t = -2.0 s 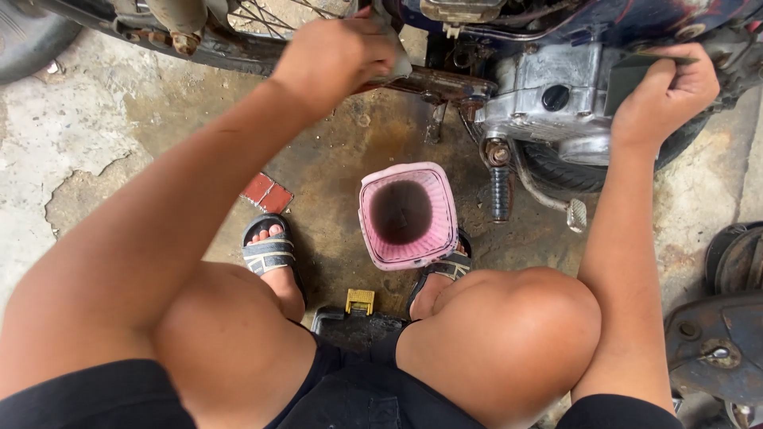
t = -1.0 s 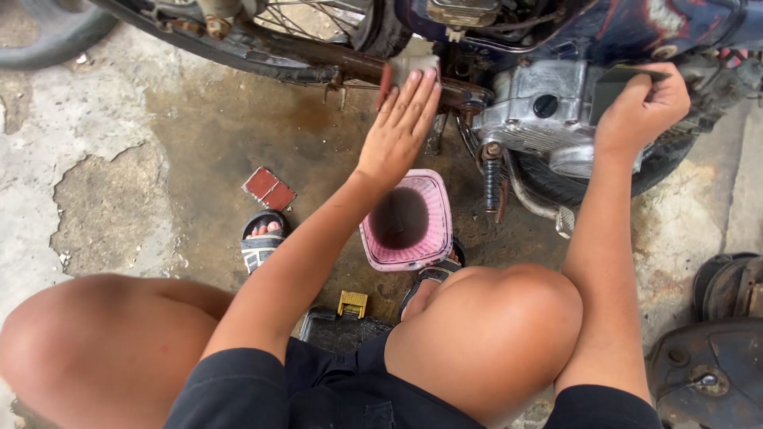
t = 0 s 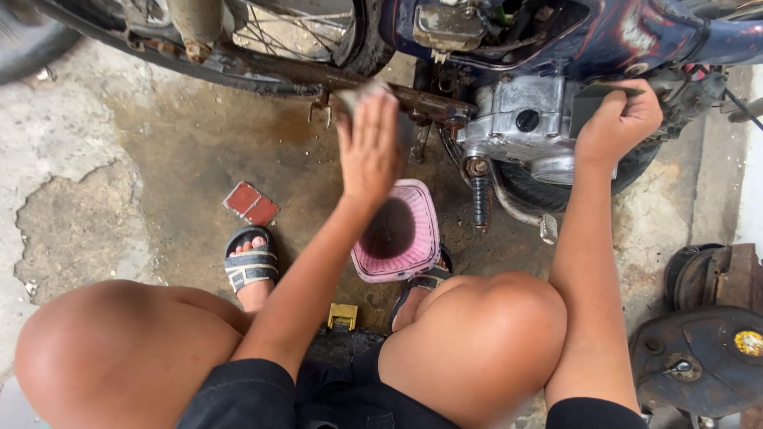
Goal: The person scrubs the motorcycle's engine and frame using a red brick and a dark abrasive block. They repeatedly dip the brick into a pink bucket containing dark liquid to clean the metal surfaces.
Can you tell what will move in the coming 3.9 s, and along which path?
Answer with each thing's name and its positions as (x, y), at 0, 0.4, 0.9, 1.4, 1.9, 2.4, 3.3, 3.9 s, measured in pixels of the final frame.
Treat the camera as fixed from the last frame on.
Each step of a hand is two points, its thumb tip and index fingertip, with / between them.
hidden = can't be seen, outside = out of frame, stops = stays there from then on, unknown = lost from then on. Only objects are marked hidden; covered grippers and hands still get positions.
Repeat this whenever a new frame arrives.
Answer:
folded red sandpaper with grey backing: (361, 101) (374, 103) (378, 108) (384, 120) (374, 107) (399, 125) (388, 114) (408, 116)
left hand: (393, 150)/(388, 97) (380, 145)/(398, 99) (384, 147)/(394, 93) (416, 153)/(403, 103) (403, 128)/(365, 84) (419, 149)/(410, 108) (381, 134)/(393, 92) (420, 153)/(407, 93)

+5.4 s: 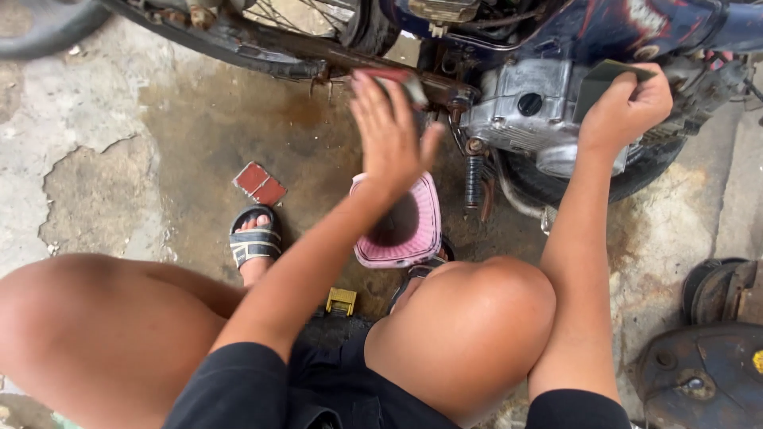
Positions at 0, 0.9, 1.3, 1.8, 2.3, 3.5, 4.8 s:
folded red sandpaper with grey backing: (396, 88) (386, 66) (426, 84) (382, 58) (411, 78) (427, 88) (427, 84)
dark green-grey abrasive sheet: (602, 86) (614, 93) stops
left hand: (444, 120)/(387, 76) (433, 92)/(368, 57) (469, 117)/(417, 77) (416, 81)/(361, 49) (445, 102)/(393, 63) (460, 115)/(412, 76) (452, 104)/(405, 69)
right hand: (630, 78)/(622, 96) (646, 86)/(632, 82) (650, 81)/(637, 77) stops

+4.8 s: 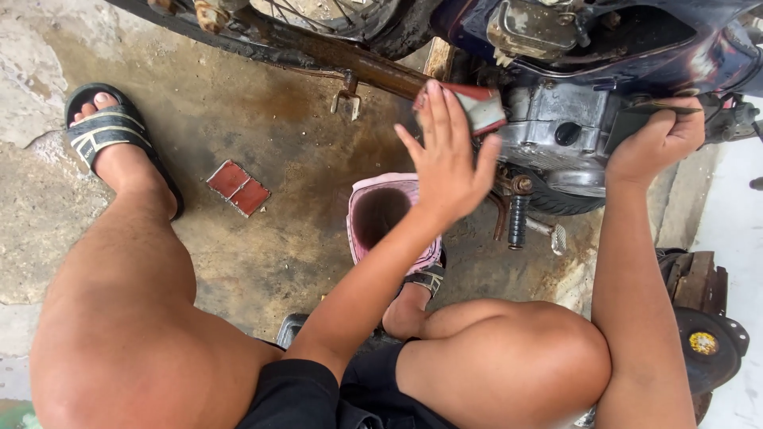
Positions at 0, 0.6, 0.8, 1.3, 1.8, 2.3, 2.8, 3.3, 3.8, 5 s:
folded red sandpaper with grey backing: (467, 110) (466, 106) (420, 74) (466, 113) (427, 79) (447, 97) (422, 53) (446, 95) (422, 83) (433, 87)
dark green-grey abrasive sheet: (632, 122) (628, 123) (633, 125) (633, 126) (521, 301) hidden hidden hidden hidden (473, 85)
left hand: (495, 135)/(443, 89) (495, 134)/(435, 87) (437, 99)/(383, 58) (495, 144)/(446, 93) (442, 99)/(390, 63) (479, 132)/(426, 82) (439, 74)/(387, 30) (477, 127)/(424, 77) (455, 112)/(391, 67) (464, 131)/(427, 83)
right hand: (669, 116)/(657, 110) (666, 118)/(654, 112) (670, 119)/(658, 115) (658, 121)/(657, 114) (517, 282)/(498, 286) (393, 209)/(393, 213) (393, 195)/(390, 203) (410, 196)/(408, 201) (416, 229)/(416, 229) (480, 104)/(502, 77)

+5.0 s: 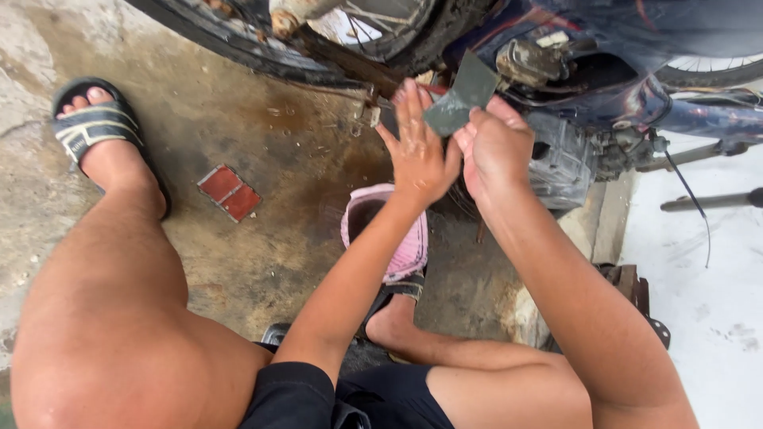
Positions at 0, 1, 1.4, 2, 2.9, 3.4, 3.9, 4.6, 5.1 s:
folded red sandpaper with grey backing: (429, 95) (424, 99) (465, 123) (457, 109) (422, 89) (464, 124) (422, 92) (432, 97) (437, 101)
dark green-grey abrasive sheet: (463, 95) (575, 134) stops
left hand: (453, 133)/(425, 91) (453, 122)/(397, 88) (491, 149)/(444, 106) (479, 132)/(425, 94) (437, 111)/(395, 75) (485, 152)/(447, 106) (434, 114)/(395, 79) (450, 120)/(405, 83) (445, 119)/(407, 80)
right hand: (471, 109)/(484, 91) (595, 139)/(605, 126) (597, 136)/(588, 131) (599, 133)/(588, 125) (601, 139)/(600, 150) (593, 137)/(593, 147) (599, 140)/(595, 144) (596, 145)/(600, 157) (594, 142)/(596, 153)

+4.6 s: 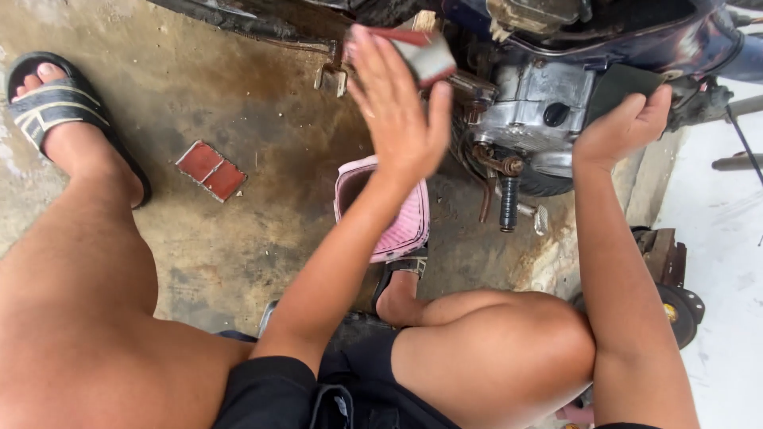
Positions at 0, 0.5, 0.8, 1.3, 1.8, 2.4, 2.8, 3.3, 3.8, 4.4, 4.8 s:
folded red sandpaper with grey backing: (415, 56) (423, 60) (427, 58) (464, 94) (458, 96) (398, 103) (389, 111) (320, 30) (336, 89) (323, 91) (369, 90)
dark green-grey abrasive sheet: (620, 88) (618, 85) (622, 84) (619, 83) (618, 85) (615, 80) stops
left hand: (440, 85)/(378, 40) (436, 83)/(382, 35) (440, 85)/(387, 38) (491, 131)/(449, 74) (449, 121)/(450, 90) (381, 112)/(378, 123) (405, 135)/(395, 116) (327, 51)/(330, 28) (339, 66)/(306, 79) (291, 91)/(334, 66) (341, 114)/(381, 71)
right hand: (639, 103)/(642, 119) (637, 100)/(638, 114) (640, 99)/(642, 115) (637, 97)/(637, 113) (638, 101)/(638, 113) (632, 93)/(631, 107) (629, 90)/(626, 103) (625, 90)/(624, 104) (620, 93)/(624, 111) (629, 94)/(626, 106) (629, 95)/(628, 109)

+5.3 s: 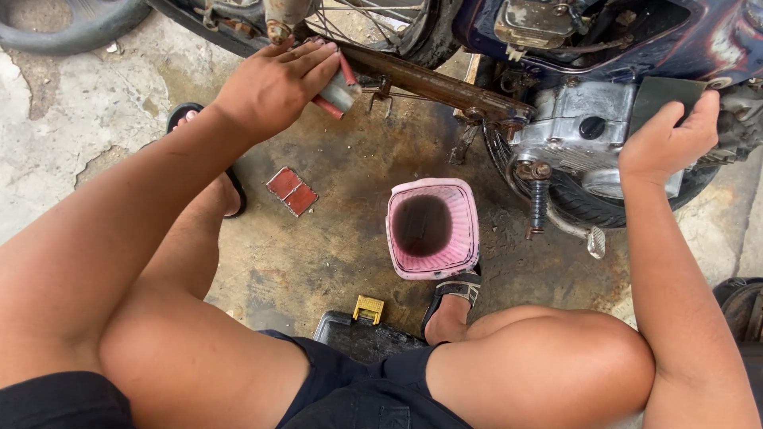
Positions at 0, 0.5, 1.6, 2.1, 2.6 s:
folded red sandpaper with grey backing: (335, 86) (366, 96) (353, 77) (403, 89) (389, 79)
left hand: (310, 83)/(339, 54) (347, 90)/(366, 69) (337, 91)/(341, 54) (400, 99)/(403, 86) (387, 94)/(397, 66)

